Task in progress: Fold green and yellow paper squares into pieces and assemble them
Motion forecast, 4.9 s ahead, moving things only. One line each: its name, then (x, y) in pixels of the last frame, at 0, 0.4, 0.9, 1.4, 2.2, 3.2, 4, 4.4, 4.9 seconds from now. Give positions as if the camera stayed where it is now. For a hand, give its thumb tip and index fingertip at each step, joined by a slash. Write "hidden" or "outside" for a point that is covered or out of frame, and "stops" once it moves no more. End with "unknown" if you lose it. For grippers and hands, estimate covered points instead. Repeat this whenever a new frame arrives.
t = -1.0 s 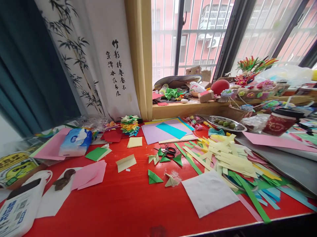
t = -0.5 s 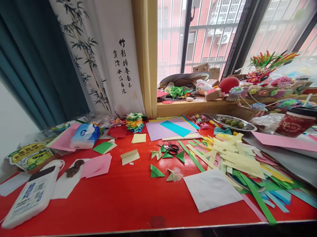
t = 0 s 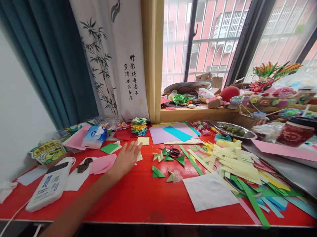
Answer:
pale yellow paper square: (138, 156) (151, 154) (155, 159) (158, 162) (160, 162) (157, 161) (157, 161) (158, 163) (158, 165)
left hand: (136, 155)/(142, 146) (150, 147)/(150, 149) (149, 152)/(148, 150) (153, 159)/(155, 159) (154, 160)/(155, 160) (152, 154)/(152, 151) (153, 155)/(153, 157) (153, 153)/(152, 158) (152, 152)/(152, 158)
right hand: (201, 213)/(201, 216) (156, 151)/(155, 140) (156, 155)/(154, 157) (158, 154)/(156, 156) (157, 157)/(155, 156) (155, 159)/(154, 159) (156, 158)/(154, 156) (158, 156)/(153, 152) (157, 157)/(153, 152)

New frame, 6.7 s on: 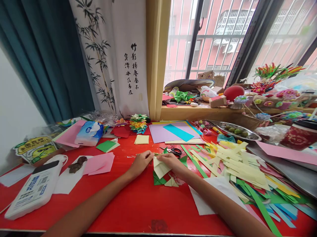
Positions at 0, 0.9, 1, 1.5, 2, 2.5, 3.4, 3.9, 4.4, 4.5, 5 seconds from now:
pale yellow paper square: (161, 167) (157, 163) (157, 162) (156, 165) (156, 166) (155, 167) (153, 168) (153, 169) (153, 171) (153, 171) (161, 171)
folded green paper piece: (158, 180) (158, 180) (158, 180) (158, 180) (158, 180) (158, 180) (158, 180) (158, 180) (158, 180) (158, 180) (169, 190)
small folded yellow paper piece: (171, 182) (171, 182) (171, 182) (171, 182) (171, 182) (171, 182) (171, 182) (171, 182) (171, 182) (171, 182) (180, 188)
left hand: (154, 153)/(152, 161) (154, 155)/(153, 158) (154, 154)/(153, 157) (155, 154)/(155, 157) (155, 156)/(154, 159) (155, 157)/(155, 159) (154, 155)/(154, 160) (154, 155)/(154, 160) (157, 158)/(154, 161) stops
right hand: (157, 157)/(157, 162) (158, 156)/(153, 153) (161, 153)/(155, 148) (158, 156)/(152, 153) (158, 157)/(152, 154) (158, 159)/(153, 158) (157, 160)/(156, 166) (157, 161)/(157, 167) (156, 162)/(161, 169) (156, 162)/(161, 169) (157, 160)/(156, 165)

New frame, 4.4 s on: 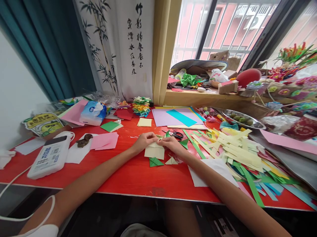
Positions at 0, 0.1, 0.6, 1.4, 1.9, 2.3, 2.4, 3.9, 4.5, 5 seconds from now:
pale yellow paper square: (155, 149) (155, 149) (162, 150) (162, 146) (160, 142) (160, 140) (160, 141) (159, 145) stops
folded green paper piece: (155, 162) (155, 162) (170, 165) stops
small folded yellow paper piece: (171, 161) (171, 161) (179, 165) stops
right hand: (158, 142)/(162, 149) (158, 142)/(162, 149) (159, 140)/(158, 145) (162, 136)/(161, 141) (160, 138)/(160, 138) (165, 135)/(160, 132) (164, 136)/(158, 133) (161, 138)/(156, 139) (161, 138)/(157, 140) (161, 138)/(159, 145)

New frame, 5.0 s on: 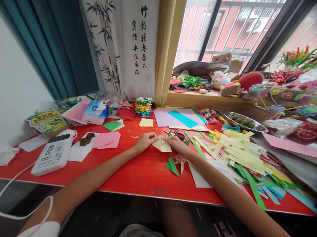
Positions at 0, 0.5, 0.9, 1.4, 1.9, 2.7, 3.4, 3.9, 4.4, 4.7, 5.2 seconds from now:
left hand: (159, 138)/(157, 141) (160, 139)/(158, 142) (159, 137)/(159, 138) (155, 133)/(155, 135) (158, 137)/(161, 138) (156, 139)/(159, 141) (158, 138)/(158, 141) (157, 134)/(157, 137) (157, 134)/(157, 139) (158, 136)/(158, 139) (158, 137)/(157, 139)
right hand: (163, 138)/(161, 145) (162, 138)/(158, 143) (162, 140)/(159, 143) (164, 138)/(160, 141) (164, 138)/(159, 139) (165, 136)/(161, 141) (163, 138)/(161, 143) (165, 137)/(168, 143) (163, 139)/(165, 144) (164, 137)/(164, 142) (164, 136)/(163, 140)

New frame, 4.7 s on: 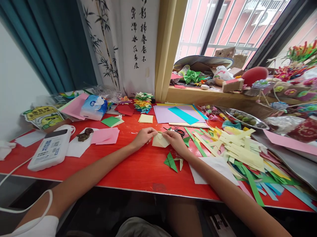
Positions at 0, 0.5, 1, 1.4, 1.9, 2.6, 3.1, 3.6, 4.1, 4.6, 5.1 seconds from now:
pale yellow paper square: (160, 140) (160, 139) (161, 132) (161, 132) (160, 136) (161, 137) (162, 138) (163, 138) (162, 141) (161, 138) (160, 135)
left hand: (157, 132)/(157, 135) (158, 133)/(156, 136) (160, 133)/(157, 136) (160, 135)/(157, 137) (159, 134)/(157, 135) (158, 133)/(160, 129) (158, 133)/(161, 130) (159, 134)/(162, 133) (159, 136)/(163, 136) (160, 135)/(159, 133) (158, 134)/(156, 132)
right hand: (164, 134)/(163, 139) (163, 132)/(163, 136) (162, 135)/(162, 139) (161, 134)/(161, 139) (162, 134)/(160, 138) (165, 131)/(162, 132) (167, 131)/(163, 129) (167, 130)/(163, 132) (164, 132)/(162, 136) stops

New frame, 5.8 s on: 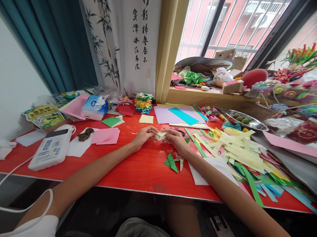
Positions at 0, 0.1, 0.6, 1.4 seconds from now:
left hand: (158, 133)/(158, 133) (156, 132)/(157, 132) (154, 129)/(157, 128) (156, 132)/(160, 123)
right hand: (166, 135)/(162, 131) (165, 136)/(161, 131) (165, 136)/(161, 135) (158, 140)/(160, 144)

